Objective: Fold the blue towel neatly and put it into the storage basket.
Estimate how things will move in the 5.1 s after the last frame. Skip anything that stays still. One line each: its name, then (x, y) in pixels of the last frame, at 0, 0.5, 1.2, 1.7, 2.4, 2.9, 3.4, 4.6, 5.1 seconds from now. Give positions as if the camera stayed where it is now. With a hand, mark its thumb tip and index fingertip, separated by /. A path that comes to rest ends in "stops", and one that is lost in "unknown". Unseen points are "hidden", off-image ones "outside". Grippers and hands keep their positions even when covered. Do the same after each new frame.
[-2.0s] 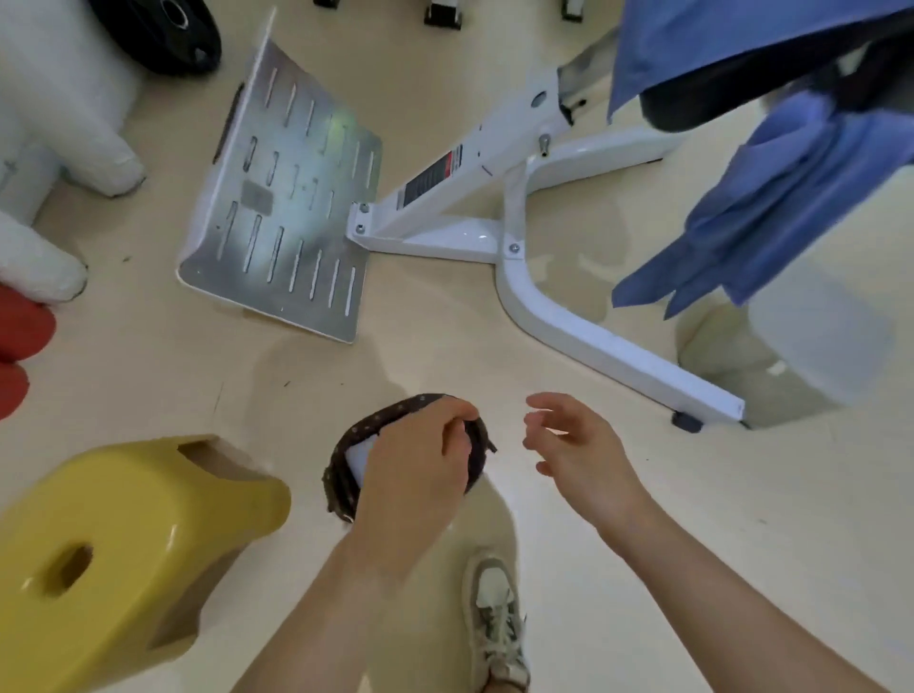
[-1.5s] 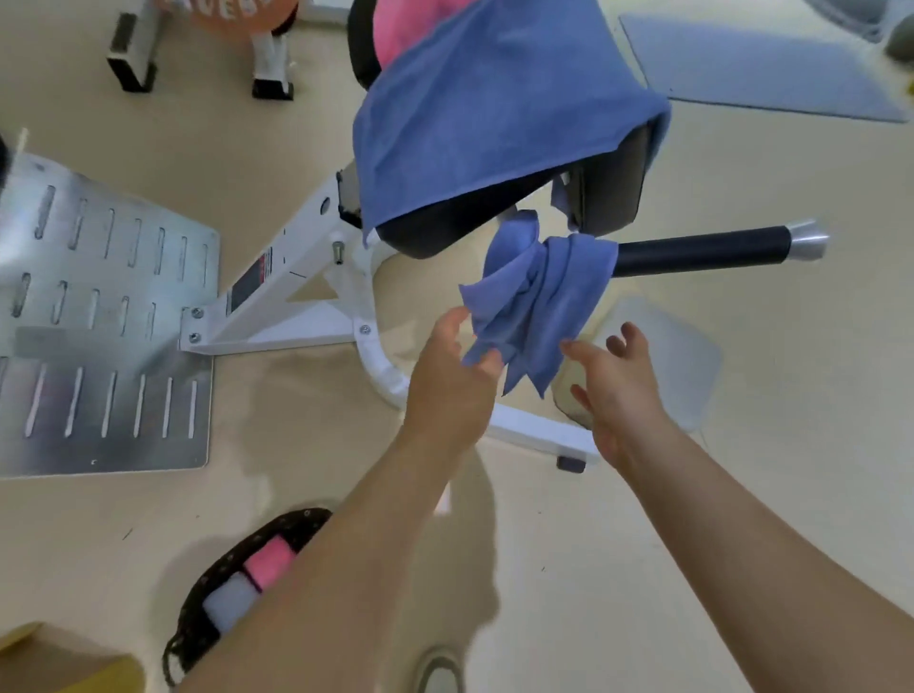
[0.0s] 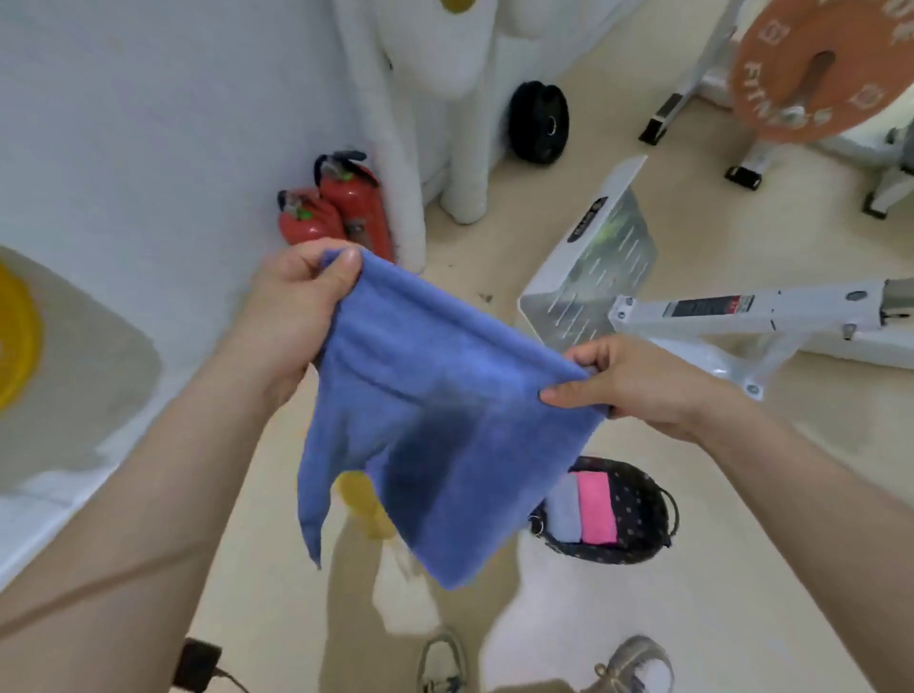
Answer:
blue towel: (436, 407) (319, 355) (411, 424) (415, 444) (420, 460) (420, 466) (422, 471) (438, 404) (429, 418)
left hand: (340, 251)/(363, 263) (104, 383)/(130, 370) (291, 456)/(308, 454) (359, 437)/(372, 436) (411, 447)/(417, 450) (414, 452)/(412, 450) (414, 448)/(413, 449) (353, 429)/(374, 416) (309, 409)/(325, 406)
right hand: (531, 402)/(551, 402) (486, 356)/(466, 331) (502, 448)/(500, 467) (450, 414)/(429, 411) (416, 451)/(405, 443) (415, 447)/(403, 448) (409, 459)/(403, 454) (521, 341)/(520, 342) (488, 355)/(482, 348)

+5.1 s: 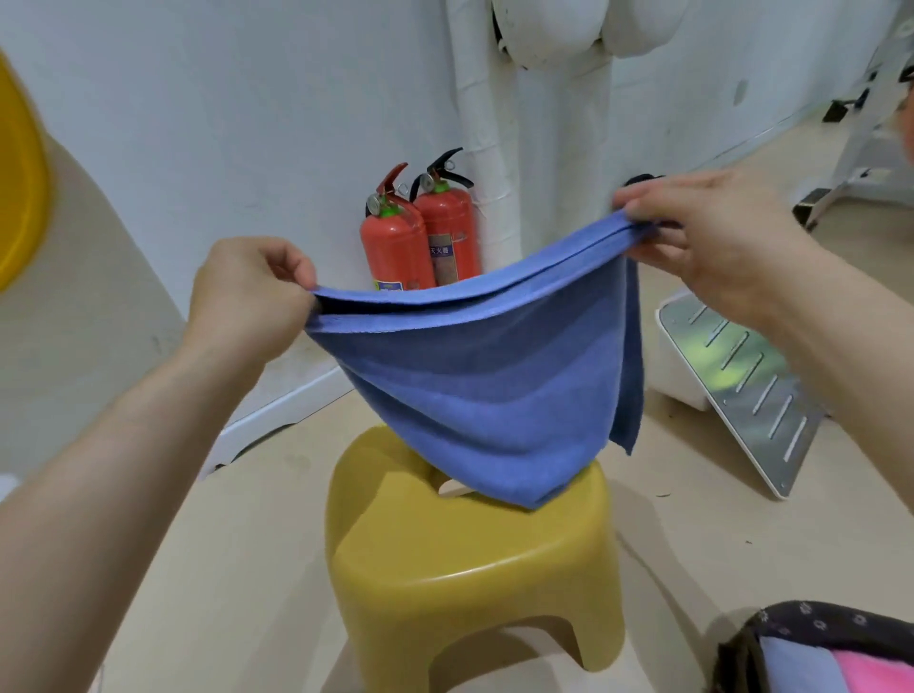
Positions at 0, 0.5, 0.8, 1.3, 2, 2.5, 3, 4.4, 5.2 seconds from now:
blue towel: (500, 372) (447, 291) (517, 454) (484, 519) (466, 505) (465, 510) (467, 520) (476, 507) (529, 518)
left hand: (285, 304)/(309, 290) (150, 203)/(179, 175) (251, 323)/(278, 313) (377, 440)/(357, 445) (323, 395)/(314, 380) (339, 485)/(335, 473) (382, 593)/(340, 550) (384, 563)/(387, 568) (485, 483)/(521, 499)
right hand: (621, 219)/(609, 201) (678, 136)/(658, 115) (613, 254)/(598, 251) (570, 378)/(562, 388) (534, 370)/(533, 354) (565, 433)/(583, 458) (624, 556)/(618, 563) (623, 434)/(625, 433) (561, 450)/(523, 421)

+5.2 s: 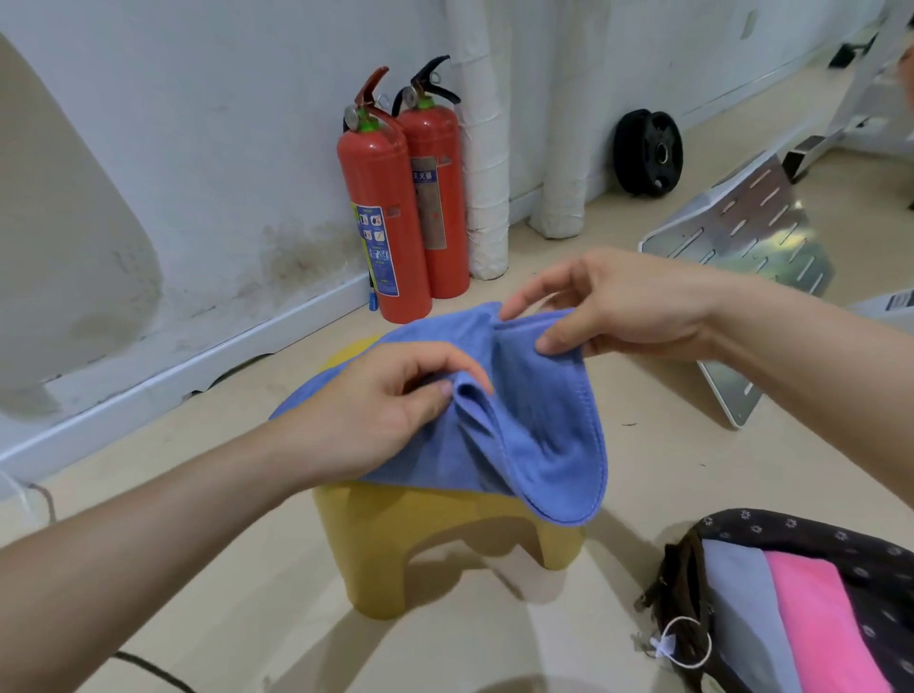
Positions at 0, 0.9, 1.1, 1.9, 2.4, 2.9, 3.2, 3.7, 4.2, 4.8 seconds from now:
blue towel: (500, 414) (472, 392) (474, 359) (552, 246) (439, 294) (452, 377) (456, 376) (449, 382) (437, 386) (436, 385)
left hand: (458, 381)/(493, 393) (466, 305)/(452, 311) (466, 286)/(443, 250) (469, 407)/(521, 341) (221, 359)/(277, 326) (328, 352)/(324, 371) (341, 346)/(325, 319) (346, 383)/(328, 342) (352, 405)/(322, 359) (322, 399)/(331, 385)
right hand: (534, 353)/(499, 326) (468, 322)/(447, 303) (471, 289)/(475, 294) outside/(442, 9) (547, 170)/(525, 185) (554, 308)/(550, 325) (562, 302)/(562, 322) (509, 301)/(501, 279) (514, 349)/(538, 325) (530, 332)/(543, 342)

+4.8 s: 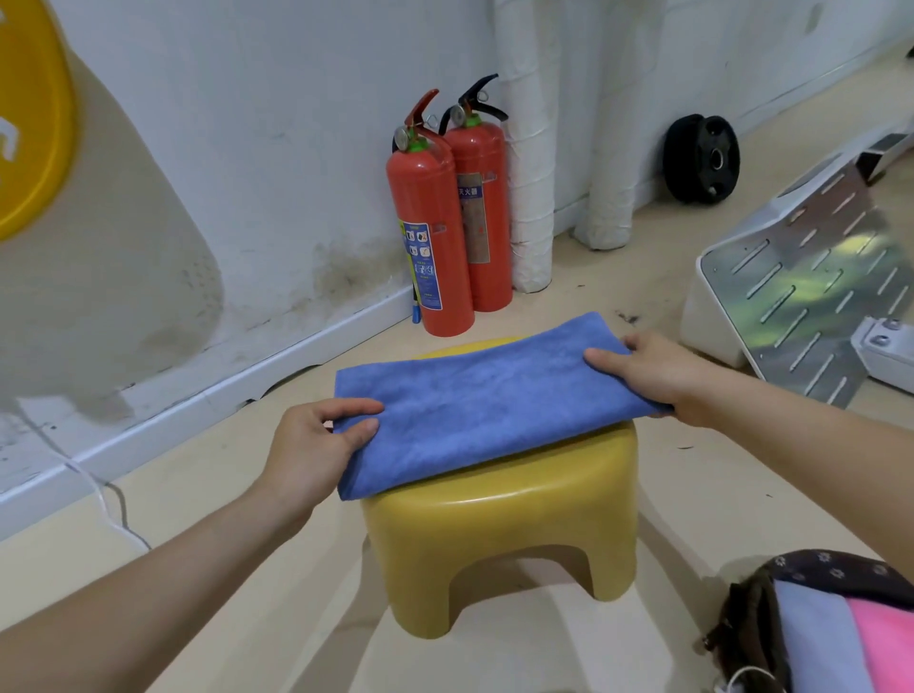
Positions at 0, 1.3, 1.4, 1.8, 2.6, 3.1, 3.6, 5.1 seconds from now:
blue towel: (486, 404) (467, 400) (465, 402) (456, 407) (472, 430) (476, 314) (481, 384) (467, 395)
left hand: (374, 417)/(383, 403) (438, 329)/(448, 306) (440, 331)/(441, 314) (430, 319)/(425, 321) (476, 364)/(408, 396) (430, 328)/(447, 293) (464, 426)/(466, 405) (452, 471)/(447, 446)
right hand: (583, 352)/(595, 361) (440, 331)/(440, 297) (446, 336)/(438, 303) (434, 337)/(420, 302) (481, 339)/(433, 331) (532, 282)/(488, 270) (533, 410)/(516, 395) (510, 445)/(512, 438)

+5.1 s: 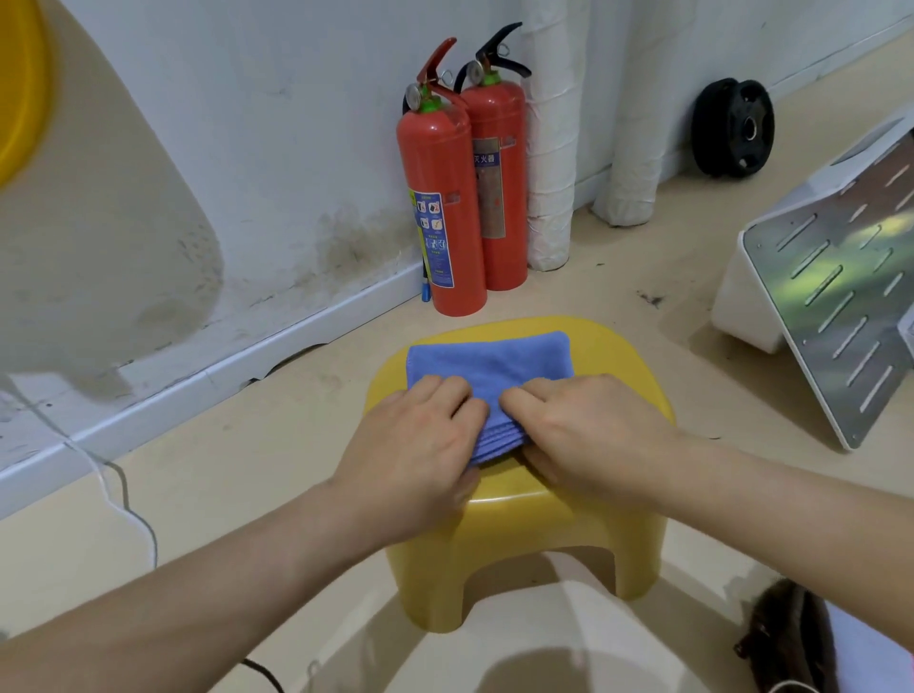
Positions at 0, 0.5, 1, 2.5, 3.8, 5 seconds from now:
blue towel: (490, 383) (493, 382) (504, 385) outside outside outside
dark brown patterned storage basket: (825, 646) (825, 646) (825, 646) (825, 646) (825, 646) outside
left hand: (472, 468)/(466, 439) (451, 354)/(444, 356) (459, 347)/(438, 353) outside outside outside
right hand: (537, 440)/(539, 432) (534, 347)/(523, 354) (508, 358)/(517, 354) outside outside outside

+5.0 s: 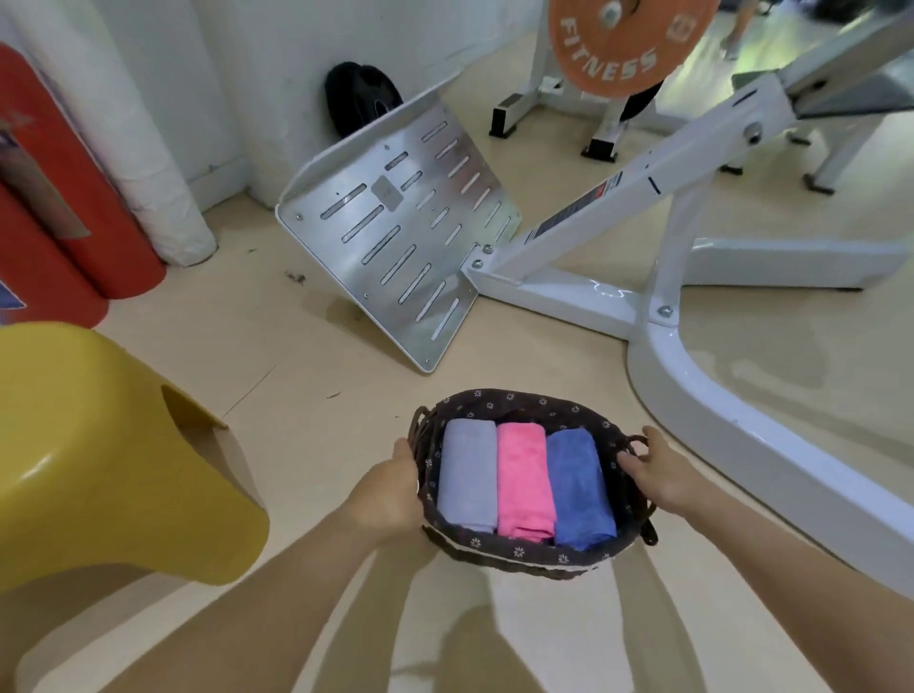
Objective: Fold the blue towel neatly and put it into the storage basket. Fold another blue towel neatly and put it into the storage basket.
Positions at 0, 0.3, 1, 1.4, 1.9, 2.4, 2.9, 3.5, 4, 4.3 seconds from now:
blue towel: hidden outside outside outside outside outside (498, 273) outside hidden hidden
left hand: (413, 491)/(413, 467) (305, 472)/(301, 486) (444, 353)/(467, 367) (751, 237)/(807, 250) outside outside (104, 304)/(169, 291) outside unknown
right hand: (622, 454)/(639, 437) (516, 450)/(523, 413) (609, 388)/(591, 372) outside outside outside (484, 80)/(475, 99) outside/(5, 424) outside outside

